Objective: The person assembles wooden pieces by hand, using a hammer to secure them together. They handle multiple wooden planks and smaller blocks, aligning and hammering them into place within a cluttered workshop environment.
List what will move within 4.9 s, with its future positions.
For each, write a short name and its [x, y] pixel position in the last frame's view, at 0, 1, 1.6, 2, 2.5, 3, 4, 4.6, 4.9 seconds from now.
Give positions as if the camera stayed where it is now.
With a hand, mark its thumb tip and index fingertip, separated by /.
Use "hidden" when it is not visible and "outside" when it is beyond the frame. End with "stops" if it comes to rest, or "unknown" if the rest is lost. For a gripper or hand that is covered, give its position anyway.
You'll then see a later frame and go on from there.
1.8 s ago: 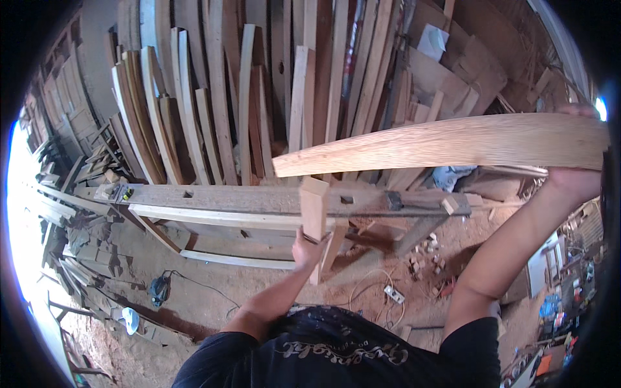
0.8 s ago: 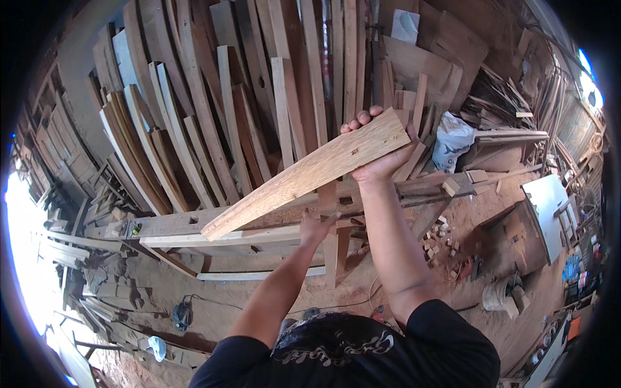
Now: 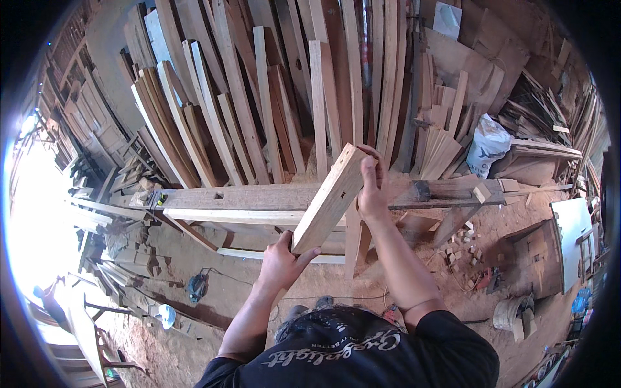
long wooden beam with holes near one end: [318, 215] [259, 220] [255, 200] [268, 188] [268, 162] [263, 153] [251, 204] [250, 196] [250, 196]
shorter plain wooden post: [355, 228] [368, 213] [365, 229] [366, 232] [366, 222] [365, 218] [387, 226] stops
left hand: [319, 250]/[294, 240] [260, 240]/[256, 242] [275, 223]/[249, 203] [293, 210]/[269, 185] [305, 180]/[285, 158] [305, 169]/[293, 145] [281, 206]/[277, 192] [271, 303]/[271, 300] [226, 330]/[227, 331]
right hand: [371, 158]/[357, 148] [377, 170]/[373, 162] [372, 200]/[368, 187] [370, 192]/[373, 176] [375, 176]/[383, 156] [377, 173]/[384, 158] [415, 187]/[421, 189] [349, 267]/[354, 267] [330, 302]/[334, 303]

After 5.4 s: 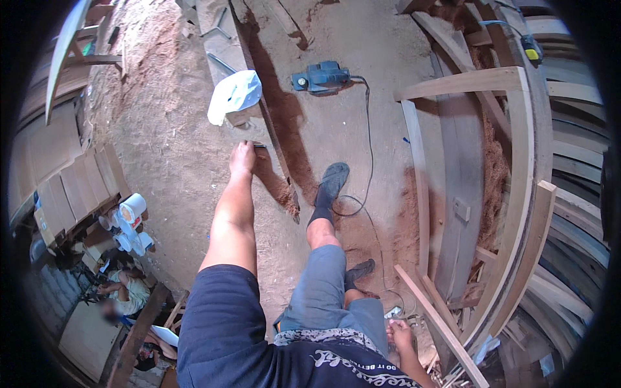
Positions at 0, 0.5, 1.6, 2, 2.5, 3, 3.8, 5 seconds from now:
hatchet with wooden handle: [463, 361] [463, 361] [463, 361] [463, 361] [463, 361] [463, 361] [455, 364] [502, 356]
long metal nail: [258, 146] [258, 144] [352, 218] [416, 324] [426, 367] [509, 337] [505, 340] [501, 341]
left hand: [250, 149]/[251, 148] [247, 152]/[248, 146] [336, 211]/[338, 212] [399, 294]/[403, 291] [417, 343]/[418, 337] [505, 327]/[504, 323] [499, 326]/[499, 324] [496, 329]/[497, 326]
right hand: [391, 321]/[391, 323] [383, 317]/[384, 317] [359, 279]/[362, 275] [388, 305]/[390, 300] [420, 349]/[416, 346] [439, 360]/[439, 357] [448, 364]/[448, 362] [493, 355]/[499, 350]

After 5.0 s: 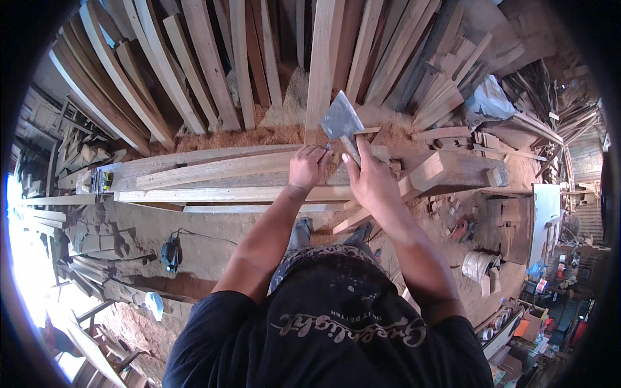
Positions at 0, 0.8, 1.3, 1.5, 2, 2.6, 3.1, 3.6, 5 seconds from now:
long wooden beam with holes near one end: [221, 169] [237, 164] [267, 107] [302, 116] [297, 120] [335, 144] [343, 138] [328, 134] [377, 194]
hatchet with wooden handle: [351, 141] [396, 236] [451, 197] [452, 185] [455, 190] stops
long metal nail: [328, 148] [372, 117] [407, 94] [423, 84] [418, 103] [428, 106] [424, 100] [418, 95] [471, 213]
left hand: [330, 152]/[326, 151] [281, 172]/[263, 146] [311, 125]/[272, 109] [361, 152]/[314, 120] [361, 164]/[318, 124] [427, 171]/[410, 125] [425, 167]/[414, 136] [412, 163]/[403, 130] [431, 212]/[417, 149]
right hand: [349, 161]/[358, 143] [390, 247]/[395, 232] [443, 191]/[444, 184] [444, 182]/[451, 177] [444, 153]/[442, 128] [443, 150]/[438, 126] [423, 168]/[433, 145] [424, 171]/[432, 146] [461, 201]/[474, 201]

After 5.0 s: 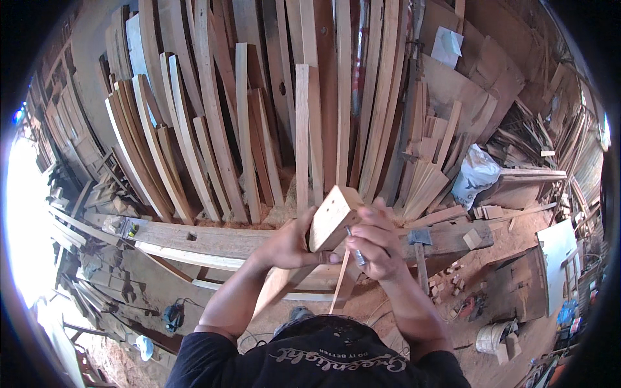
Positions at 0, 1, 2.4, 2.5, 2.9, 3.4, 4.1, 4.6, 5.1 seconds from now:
long wooden beam with holes near one end: [303, 250] [326, 274] [333, 318] [333, 316] [327, 319] [333, 311] [373, 326] [425, 325] [408, 321]
long metal nail: [355, 246] [381, 242] [369, 305] [367, 305] [363, 304] [366, 308] [400, 336] [424, 332] [418, 333]
left hand: [336, 257]/[326, 214] [342, 262]/[344, 239] [335, 328]/[340, 300] [337, 327]/[341, 300] [343, 327]/[344, 308] [346, 329]/[352, 299] [378, 345]/[395, 318] [419, 337]/[424, 321] [417, 326]/[413, 312]
right hand: [345, 239]/[351, 235] [382, 245]/[381, 241] [369, 305]/[362, 304] [372, 303]/[366, 302] [375, 295]/[367, 298] [377, 309]/[369, 307] [373, 384]/[368, 384] [415, 366]/[412, 369] [424, 353]/[421, 357]

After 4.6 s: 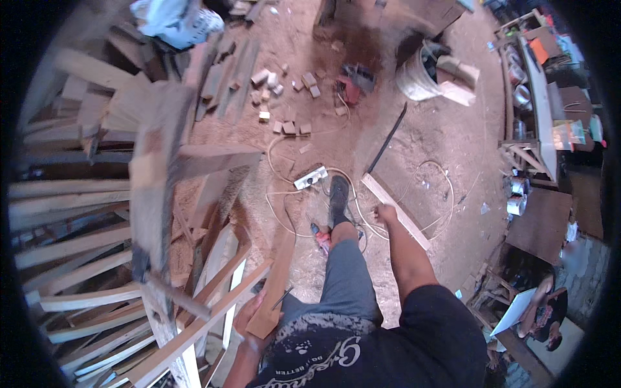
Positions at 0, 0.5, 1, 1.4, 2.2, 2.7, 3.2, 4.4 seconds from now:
long wooden beam with holes near one end: [275, 288] [279, 243] [268, 244] [281, 237] [189, 370] outside outside [181, 322]
black metal crowbar: [388, 139] [380, 136] [381, 142] [392, 144] [438, 338] outside outside outside
long metal nail: [282, 298] [286, 284] [289, 272] [291, 264] outside outside outside hidden
left hand: [284, 313]/[264, 296] [279, 273]/[259, 262] [271, 264]/[254, 255] [282, 273]/[269, 261] outside/[222, 386] outside outside [181, 381]/[189, 379]
right hand: [369, 207]/[370, 211] [367, 165]/[370, 167] [366, 167]/[374, 170] [388, 154]/[387, 163] outside unknown

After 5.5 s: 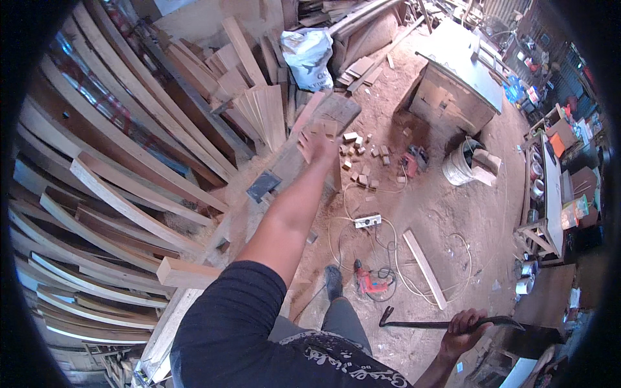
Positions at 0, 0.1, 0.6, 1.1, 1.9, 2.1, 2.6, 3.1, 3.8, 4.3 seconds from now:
black metal crowbar: [448, 325] [449, 319] [326, 290] [101, 354] [98, 369] [99, 370] [99, 370] [100, 370] [96, 367] [95, 351]
small wooden block: [325, 128] [325, 128] [240, 335] [156, 358] [159, 351] [161, 352] [159, 347] [160, 343] stops
long metal nail: hidden hidden hidden [148, 357] [148, 357] [148, 357] [148, 357] [148, 357] [152, 345] [151, 344]
left hand: [341, 139]/[320, 123] [340, 140]/[322, 127] [267, 337]/[254, 318] [162, 348]/[155, 358] [161, 348]/[155, 356] [160, 348]/[154, 356] [157, 351]/[157, 353] [159, 350]/[154, 353] [148, 345]/[156, 343] [149, 344]/[156, 342]
right hand: [488, 324]/[472, 323] [489, 314]/[471, 315] [365, 247]/[340, 276] unknown

